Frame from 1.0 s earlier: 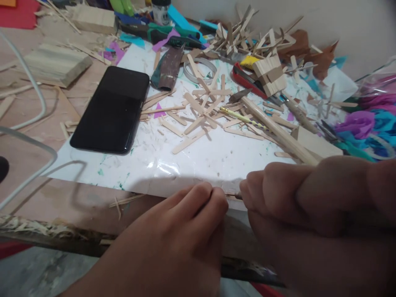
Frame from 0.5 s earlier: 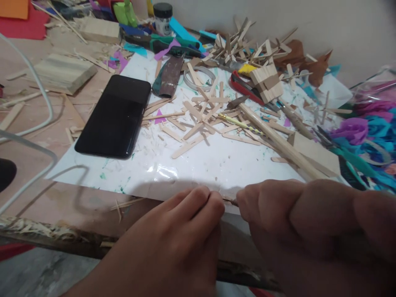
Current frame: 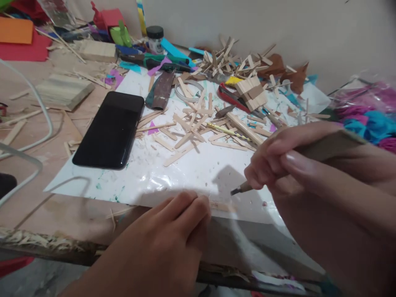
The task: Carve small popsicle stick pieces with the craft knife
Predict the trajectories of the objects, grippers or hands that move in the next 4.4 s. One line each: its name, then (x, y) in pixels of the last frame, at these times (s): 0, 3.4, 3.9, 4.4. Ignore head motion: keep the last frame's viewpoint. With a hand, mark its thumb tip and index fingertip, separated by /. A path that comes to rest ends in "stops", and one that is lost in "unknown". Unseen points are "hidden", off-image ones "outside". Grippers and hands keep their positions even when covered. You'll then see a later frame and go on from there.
popsicle stick: (218, 207) (214, 204) (197, 212) (198, 205)

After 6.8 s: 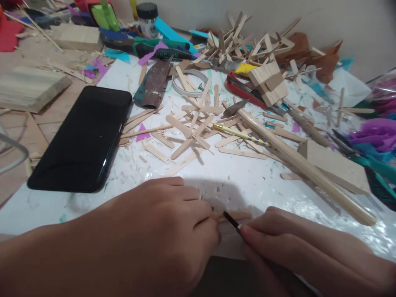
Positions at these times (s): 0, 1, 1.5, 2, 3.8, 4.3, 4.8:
wooden-handled craft knife: (278, 268) (284, 273) (287, 276) (277, 279) (284, 287) (314, 276) (367, 220)
popsicle stick: (226, 216) (228, 215) (227, 212) (233, 212) (226, 212) (225, 202) (214, 217)
left hand: (207, 246)/(209, 248) (201, 237)/(208, 249) (193, 241)/(202, 252) (199, 244)/(206, 246) (192, 238)/(199, 246) (198, 230)/(204, 235) (203, 213)/(211, 236)

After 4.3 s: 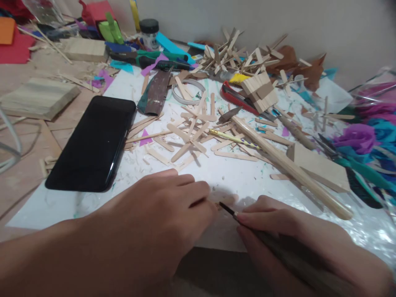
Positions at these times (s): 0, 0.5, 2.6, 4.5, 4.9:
wooden-handled craft knife: (288, 256) (328, 209) (310, 219) (292, 232) (293, 232)
popsicle stick: (223, 202) (222, 219) (224, 220) (224, 215) (221, 216)
left hand: (196, 224)/(200, 229) (199, 208)/(207, 230) (194, 216)/(198, 233) (192, 225)/(195, 242) (192, 222)/(197, 242)
right hand: (247, 224)/(240, 230) (254, 208)/(252, 225) (251, 208)/(252, 214) (232, 215)/(228, 230) (230, 215)/(231, 242)

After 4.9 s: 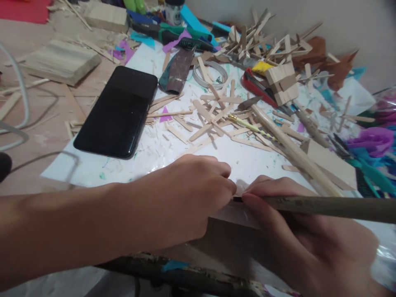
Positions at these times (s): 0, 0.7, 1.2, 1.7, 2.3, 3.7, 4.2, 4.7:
wooden-handled craft knife: (319, 205) (321, 175) (319, 218) (312, 194) (318, 185) (311, 195) (308, 250) (302, 200)
left hand: (206, 198)/(212, 214) (210, 196)/(212, 212) (204, 199)/(209, 213) (207, 203)/(209, 214) (206, 202)/(209, 215) (206, 201)/(209, 215) (208, 206)/(210, 214) (208, 202)/(213, 213)
right hand: (250, 192)/(252, 213) (250, 181)/(246, 196) (250, 194)/(247, 207) (251, 198)/(247, 204) (263, 181)/(258, 192) (246, 198)/(244, 202) (241, 208)/(242, 207) (242, 201)/(241, 204)

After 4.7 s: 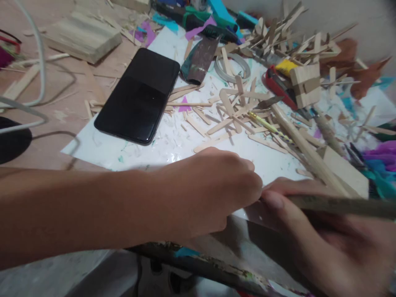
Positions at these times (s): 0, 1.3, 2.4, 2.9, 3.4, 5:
wooden-handled craft knife: (331, 205) outside outside (364, 162) (343, 165) (322, 179)
popsicle stick: hidden (260, 200) (252, 164) (248, 161) (248, 160) (253, 161)
left hand: (221, 197)/(228, 209) (237, 181)/(237, 195) (235, 158)/(228, 173) (233, 154)/(230, 175) (233, 156)/(232, 175) (219, 167)/(223, 178)
right hand: (260, 199)/(259, 203) (327, 177)/(325, 183) (315, 135)/(308, 149) (288, 150)/(284, 169) (274, 157)/(275, 169) (267, 150)/(266, 163)

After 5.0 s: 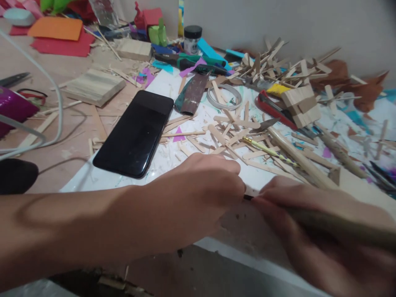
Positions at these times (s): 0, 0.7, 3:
wooden-handled craft knife: (325, 223) (326, 210) (332, 206)
left hand: (215, 197)/(218, 211) (219, 201)/(219, 213) (219, 207)/(214, 214)
right hand: (260, 183)/(262, 196) (250, 198)/(255, 186) (255, 187)/(257, 202)

